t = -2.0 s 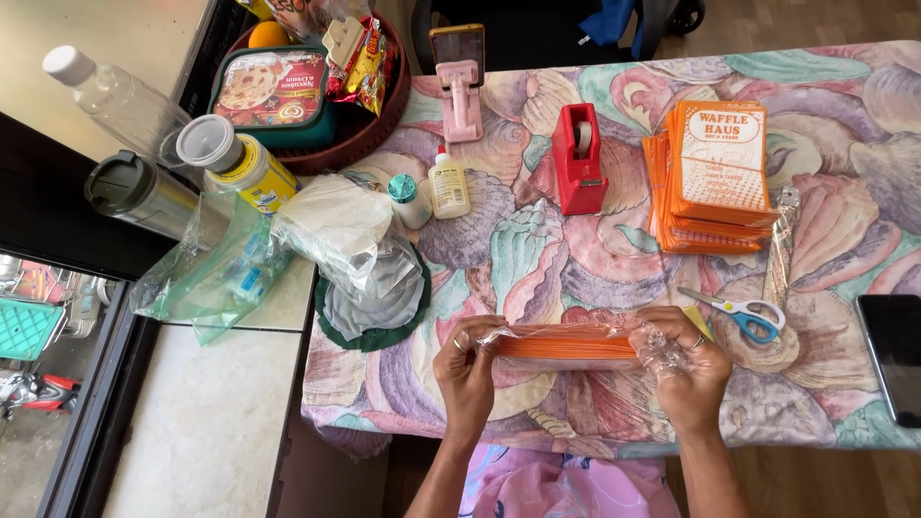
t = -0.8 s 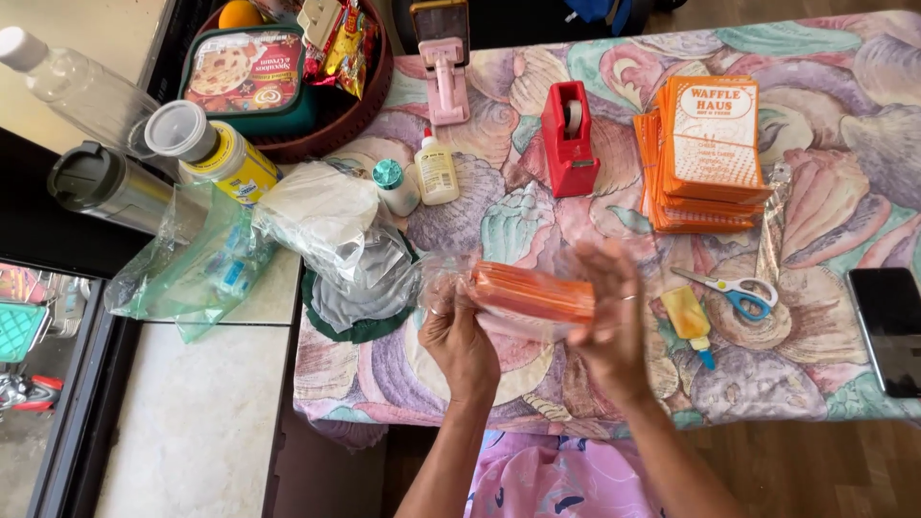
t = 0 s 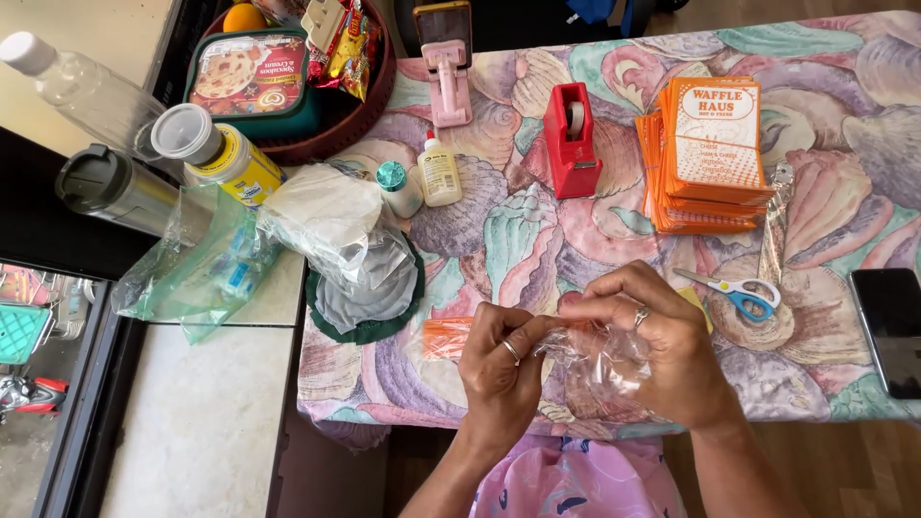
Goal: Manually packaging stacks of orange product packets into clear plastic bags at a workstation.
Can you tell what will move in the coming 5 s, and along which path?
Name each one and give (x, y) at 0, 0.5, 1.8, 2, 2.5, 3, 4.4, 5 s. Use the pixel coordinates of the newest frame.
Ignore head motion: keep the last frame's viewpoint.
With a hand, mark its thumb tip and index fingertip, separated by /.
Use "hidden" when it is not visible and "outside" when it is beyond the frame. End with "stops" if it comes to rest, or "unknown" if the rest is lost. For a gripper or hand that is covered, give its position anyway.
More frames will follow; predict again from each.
stack of orange packets in a clear plastic bag: (540, 342) (554, 332) (586, 320) (615, 288) (645, 294) (600, 448) (575, 300) (571, 299)
left hand: (540, 328)/(548, 310) (487, 348)/(479, 322) (486, 280)/(470, 256) (685, 383)/(564, 299) (591, 320)/(546, 270) (594, 365)/(624, 359) (635, 313)/(634, 284) (599, 291)/(632, 230)
right hand: (569, 337)/(561, 306) (629, 319)/(622, 315) (633, 298)/(640, 278) (630, 262)/(638, 236) (698, 282)/(699, 261) (726, 392)/(720, 392) (651, 307)/(649, 296) (645, 289)/(638, 265)

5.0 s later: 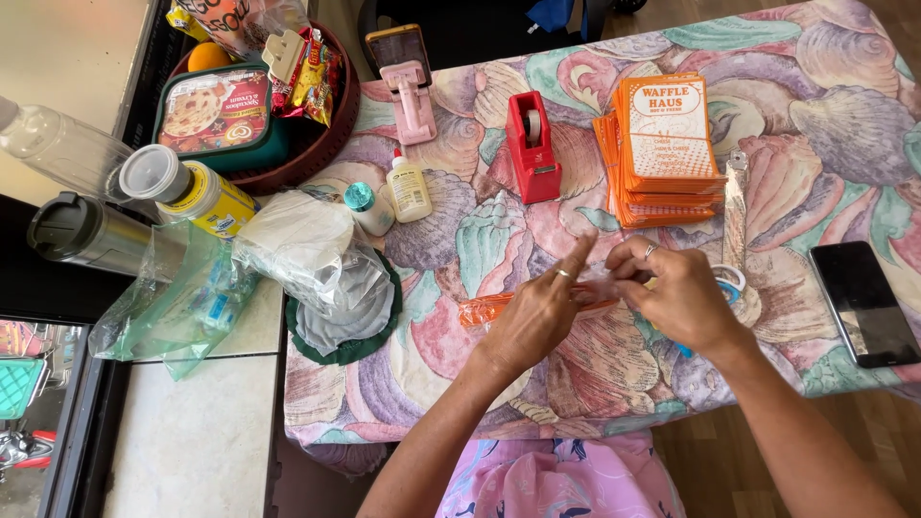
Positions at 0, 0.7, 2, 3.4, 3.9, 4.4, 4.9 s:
stack of orange packets in a clear plastic bag: (544, 304) (537, 305) (525, 296) (526, 304) (524, 310) (525, 305) (510, 306)
left hand: (571, 294)/(594, 232) (586, 285)/(568, 297) (559, 296)/(553, 295) (555, 298)/(556, 300) (552, 318)/(550, 312) (546, 305)/(548, 312) (545, 306)/(545, 312)
right hand: (614, 287)/(605, 265) (589, 291)/(586, 289) (578, 285)/(587, 294) (581, 297)/(575, 293) (572, 325)/(572, 311) (570, 304)/(571, 300) (574, 185)/(575, 181)

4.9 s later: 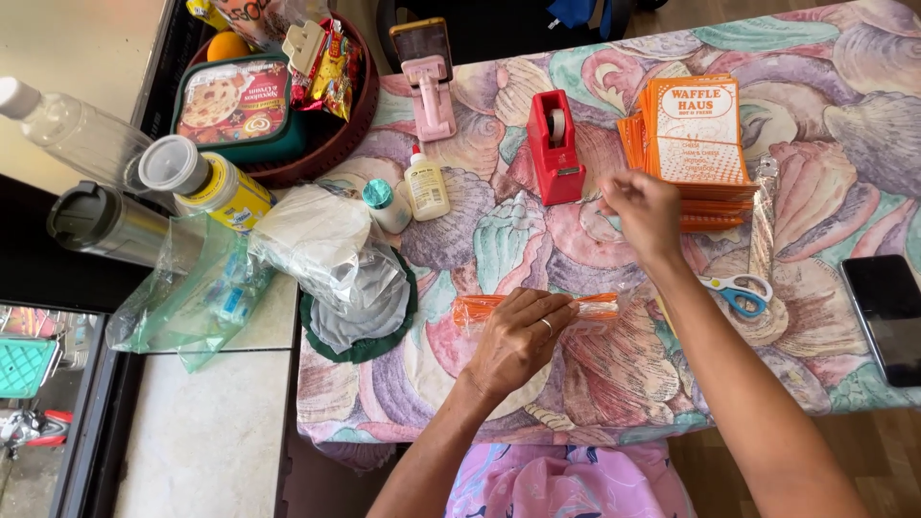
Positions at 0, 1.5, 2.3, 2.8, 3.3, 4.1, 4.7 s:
piece of clear tape: hidden (572, 182) (612, 238) (585, 287) (579, 290) (593, 303) (604, 303)
left hand: (573, 311)/(573, 318) (565, 308)/(570, 311) (573, 299)/(574, 291) (576, 293)/(580, 297) (577, 294)/(575, 300) (576, 311)/(583, 310) (579, 320)/(584, 316)
right hand: (603, 185)/(604, 181) (573, 190)/(575, 192) (620, 231)/(627, 245) (604, 281)/(613, 298) (600, 291)/(605, 295) (631, 289)/(638, 307) (644, 288)/(640, 308)

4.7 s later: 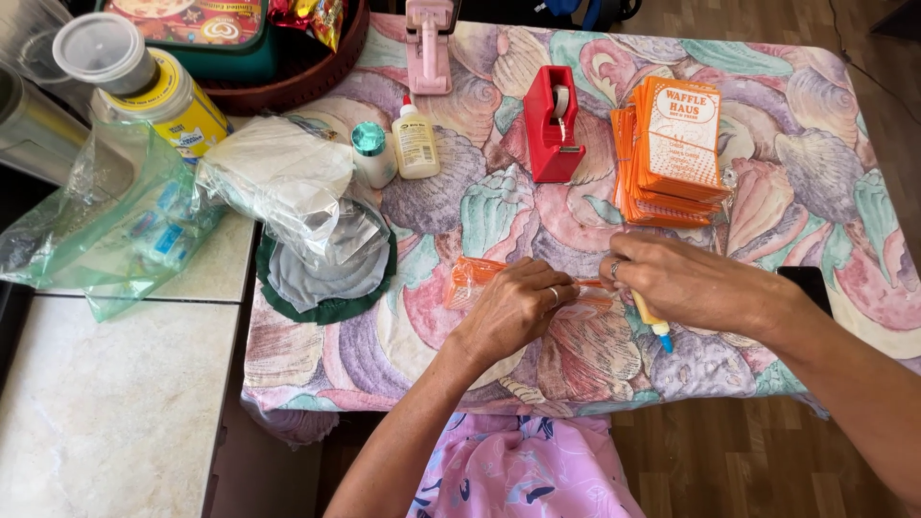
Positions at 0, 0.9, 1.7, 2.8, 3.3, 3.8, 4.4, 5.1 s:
stack of orange packets in a clear plastic bag: (535, 289) (538, 302) (545, 306) (562, 285) (551, 288) (546, 285) stops
left hand: (573, 297)/(578, 294) (576, 314)/(577, 321) (588, 311)/(588, 319) (560, 287)/(562, 289) (556, 287)/(558, 294) (552, 282)/(553, 292) (549, 273)/(554, 285) (544, 276)/(553, 285)
right hand: (636, 273)/(631, 291) (597, 294)/(611, 304) (586, 316)/(577, 301) (579, 290)/(580, 288) (587, 158)/(595, 162) (564, 130)/(566, 139) (572, 158)/(575, 162) (560, 178)/(559, 181)

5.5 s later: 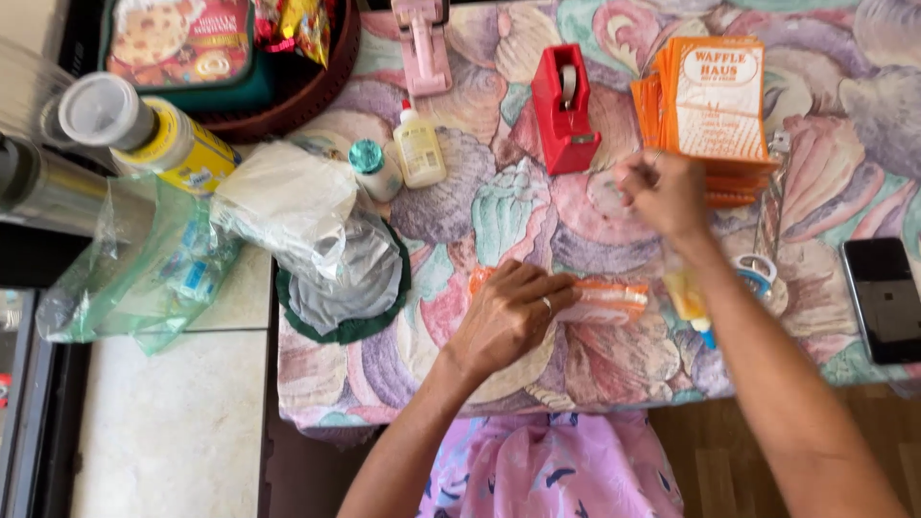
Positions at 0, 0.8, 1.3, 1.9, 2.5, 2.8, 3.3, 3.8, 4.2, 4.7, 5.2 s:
stack of orange packets in a clear plastic bag: (561, 295) (559, 297) (557, 298) (553, 301) (557, 315) (560, 298) (572, 305) (580, 304) stops
piece of clear tape: (616, 178) (569, 275) (571, 277) (577, 289) (575, 293) hidden hidden hidden hidden hidden hidden
left hand: (559, 293)/(574, 302) (571, 282)/(568, 288) (573, 282)/(561, 288) (575, 296)/(575, 292) (570, 320)/(565, 329) (572, 298)/(570, 290) (515, 306)/(519, 277) (519, 305)/(511, 299) (514, 303)/(513, 295) (513, 308)/(506, 304) (510, 303)/(495, 295)
right hand: (620, 178)/(618, 177) (620, 283)/(601, 286) (606, 279)/(599, 279) (623, 279)/(611, 291) (583, 310)/(565, 291) (585, 349)/(567, 285) (567, 319)/(560, 295) (521, 292)/(524, 296) (519, 311)/(516, 302) (517, 294)/(521, 302) (519, 305)/(521, 307)

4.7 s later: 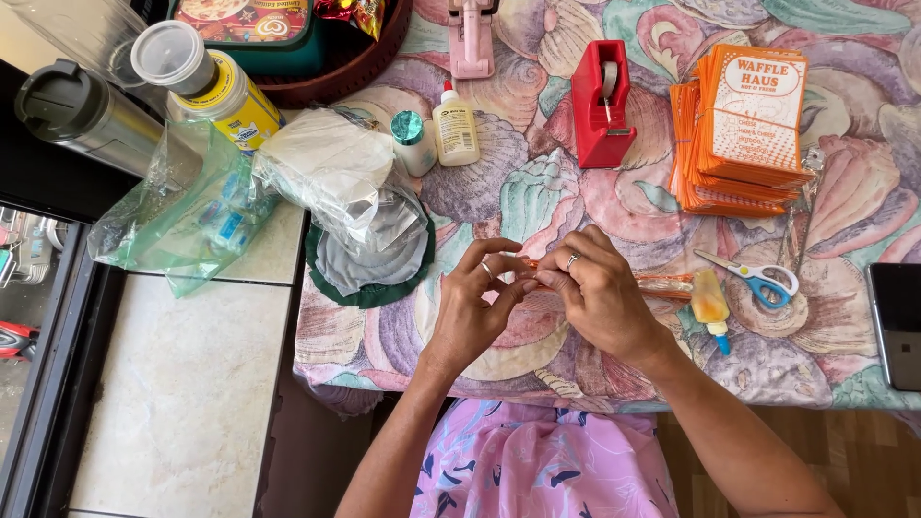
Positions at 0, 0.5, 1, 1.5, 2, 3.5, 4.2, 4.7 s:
stack of orange packets in a clear plastic bag: (600, 282) (601, 285) (603, 286) (606, 286) (607, 286) (601, 273) (601, 278) (558, 282)
piece of clear tape: hidden hidden hidden hidden hidden (622, 146) (636, 163) (507, 267)
left hand: (534, 277)/(527, 274) (530, 275)/(516, 266) (530, 276)/(530, 280) (534, 272)/(535, 262) (529, 270)/(535, 264) (523, 270)/(528, 262) (525, 272)/(530, 265) (522, 262)/(527, 257)
right hand: (539, 268)/(542, 276) (539, 278)/(541, 280) (535, 277)/(529, 271) (533, 272)/(537, 278) (538, 274)/(538, 268) (629, 150)/(631, 156) (653, 167)/(652, 167) (539, 272)/(540, 274)

